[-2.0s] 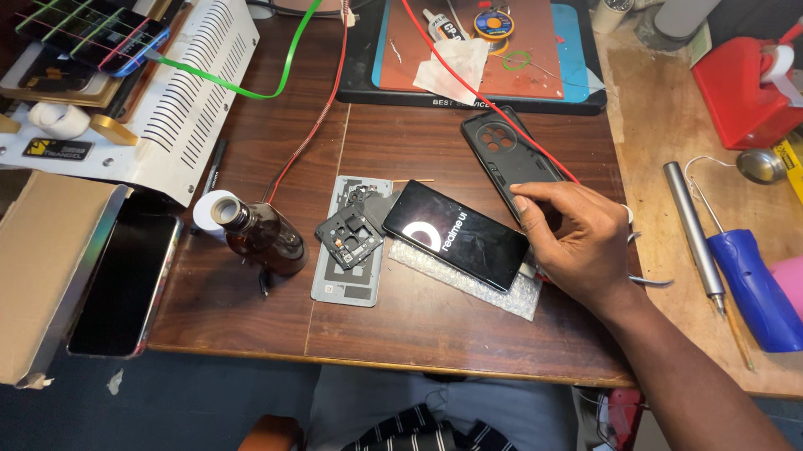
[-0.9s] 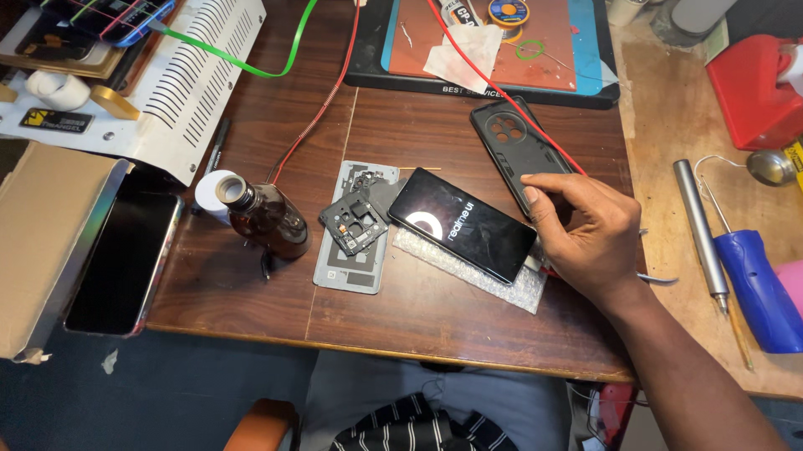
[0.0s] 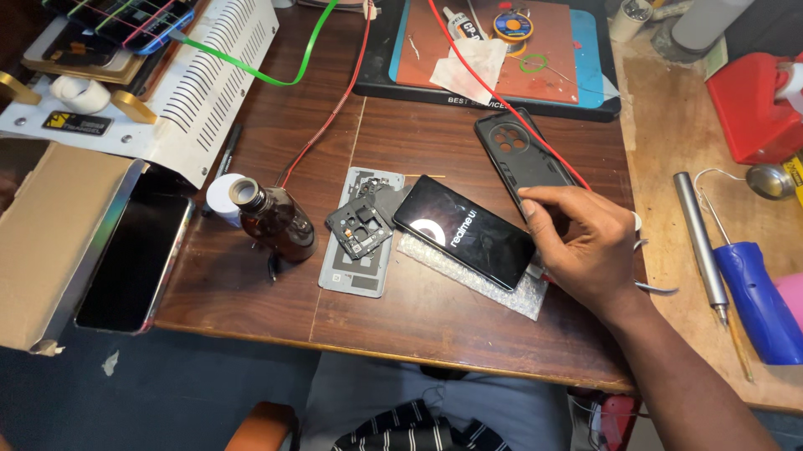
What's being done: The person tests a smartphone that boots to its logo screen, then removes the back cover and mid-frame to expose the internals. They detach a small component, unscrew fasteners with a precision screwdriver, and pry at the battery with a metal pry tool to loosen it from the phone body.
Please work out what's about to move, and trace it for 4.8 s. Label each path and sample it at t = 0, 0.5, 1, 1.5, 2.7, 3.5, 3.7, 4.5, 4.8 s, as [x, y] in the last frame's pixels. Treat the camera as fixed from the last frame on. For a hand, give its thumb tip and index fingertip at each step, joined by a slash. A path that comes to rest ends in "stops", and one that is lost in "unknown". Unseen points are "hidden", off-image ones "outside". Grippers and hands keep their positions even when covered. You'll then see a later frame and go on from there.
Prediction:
left hand: [272, 435]/[277, 432] [270, 431]/[276, 428] [322, 312]/[330, 296] [455, 334]/[476, 323] [288, 418]/[283, 417] [442, 421]/[447, 410] [483, 396]/[490, 380] [450, 343]/[457, 327] [452, 325]/[456, 291]
right hand: [527, 201]/[527, 189] [476, 277]/[480, 235] [478, 258]/[486, 238] [495, 236]/[502, 228] [494, 232]/[502, 229] [496, 232]/[503, 227] [513, 215]/[508, 195] [460, 280]/[481, 185] [463, 273]/[481, 187]

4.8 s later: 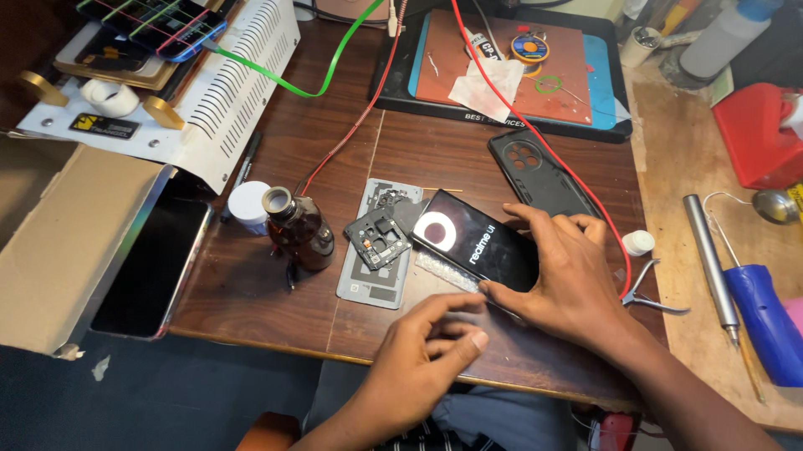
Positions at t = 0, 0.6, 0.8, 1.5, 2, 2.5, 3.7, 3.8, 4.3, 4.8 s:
black realme smartphone: [478, 246] [500, 240] [509, 233] [512, 190] [518, 189] [524, 193] [522, 194] [522, 194] [516, 189] [510, 190]
left hand: [480, 339]/[480, 305] [424, 239]/[480, 210] [442, 220]/[501, 191] [426, 136]/[522, 154] [422, 131]/[526, 153] [428, 129]/[532, 154] [416, 125]/[539, 149] [420, 125]/[536, 149] [416, 124]/[533, 140] [415, 124]/[528, 149]
right hand: [488, 288]/[508, 203] [497, 289]/[553, 214] [500, 283]/[565, 204] [543, 218]/[541, 150] [544, 233]/[554, 147] [576, 195]/[576, 154] [580, 217]/[569, 164] [580, 217]/[566, 166] [553, 235]/[565, 154] [559, 221]/[555, 164]

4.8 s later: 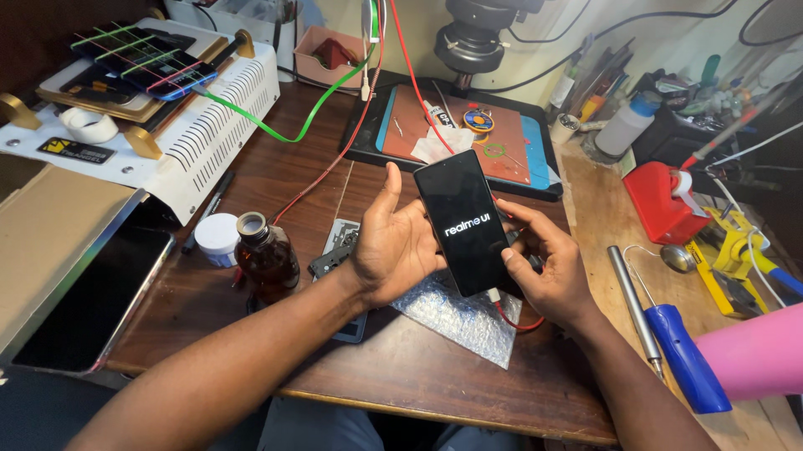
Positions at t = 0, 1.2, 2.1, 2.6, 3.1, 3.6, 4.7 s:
right hand: [505, 254]/[500, 205] [535, 215]/[528, 213] [541, 215]/[525, 220] [500, 255]/[510, 195] [492, 266]/[493, 200] [486, 269]/[489, 199] [485, 265]/[489, 202]

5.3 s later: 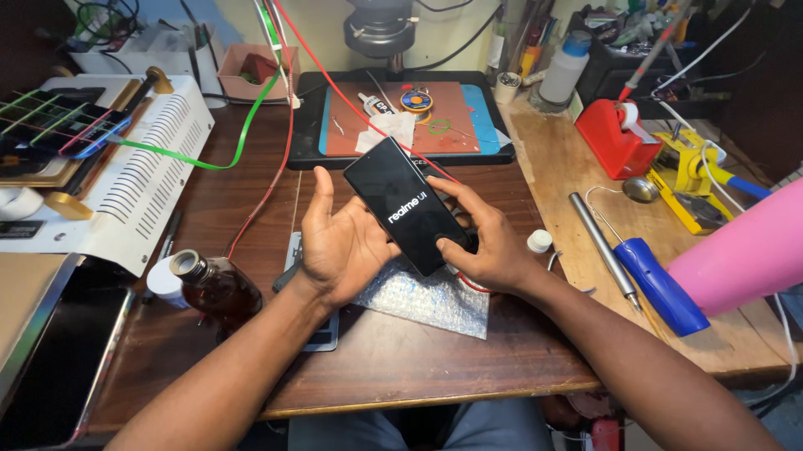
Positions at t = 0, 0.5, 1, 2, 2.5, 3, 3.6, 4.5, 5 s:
left hand: [311, 166]/[410, 176] [309, 167]/[404, 172] [310, 165]/[405, 173] [311, 162]/[405, 171] [311, 164]/[405, 172] [313, 167]/[408, 175] [315, 171]/[402, 177] [307, 174]/[393, 175] [306, 174]/[391, 172]

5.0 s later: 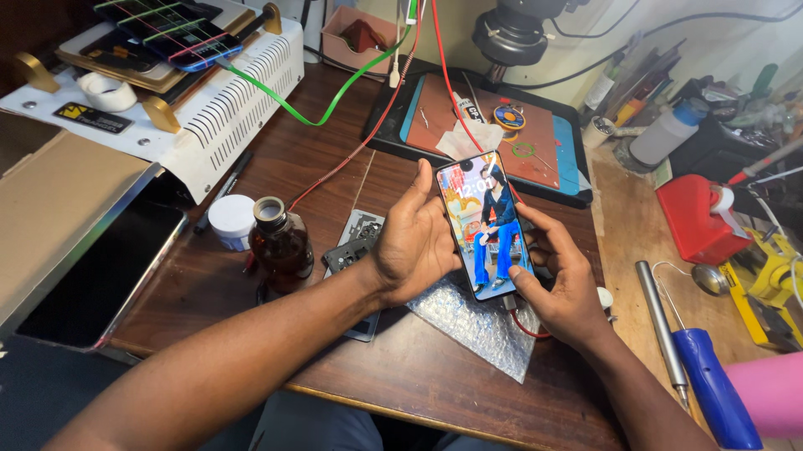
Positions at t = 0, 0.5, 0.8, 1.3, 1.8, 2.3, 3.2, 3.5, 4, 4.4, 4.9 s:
right hand: [511, 272]/[519, 206] [510, 272]/[519, 206] [508, 270]/[519, 206] [464, 227]/[483, 146] [513, 254]/[530, 222] [548, 248]/[538, 228] [527, 272]/[511, 232] [522, 268]/[525, 208] [513, 269]/[519, 213] [476, 299]/[467, 250] [510, 263]/[508, 233]

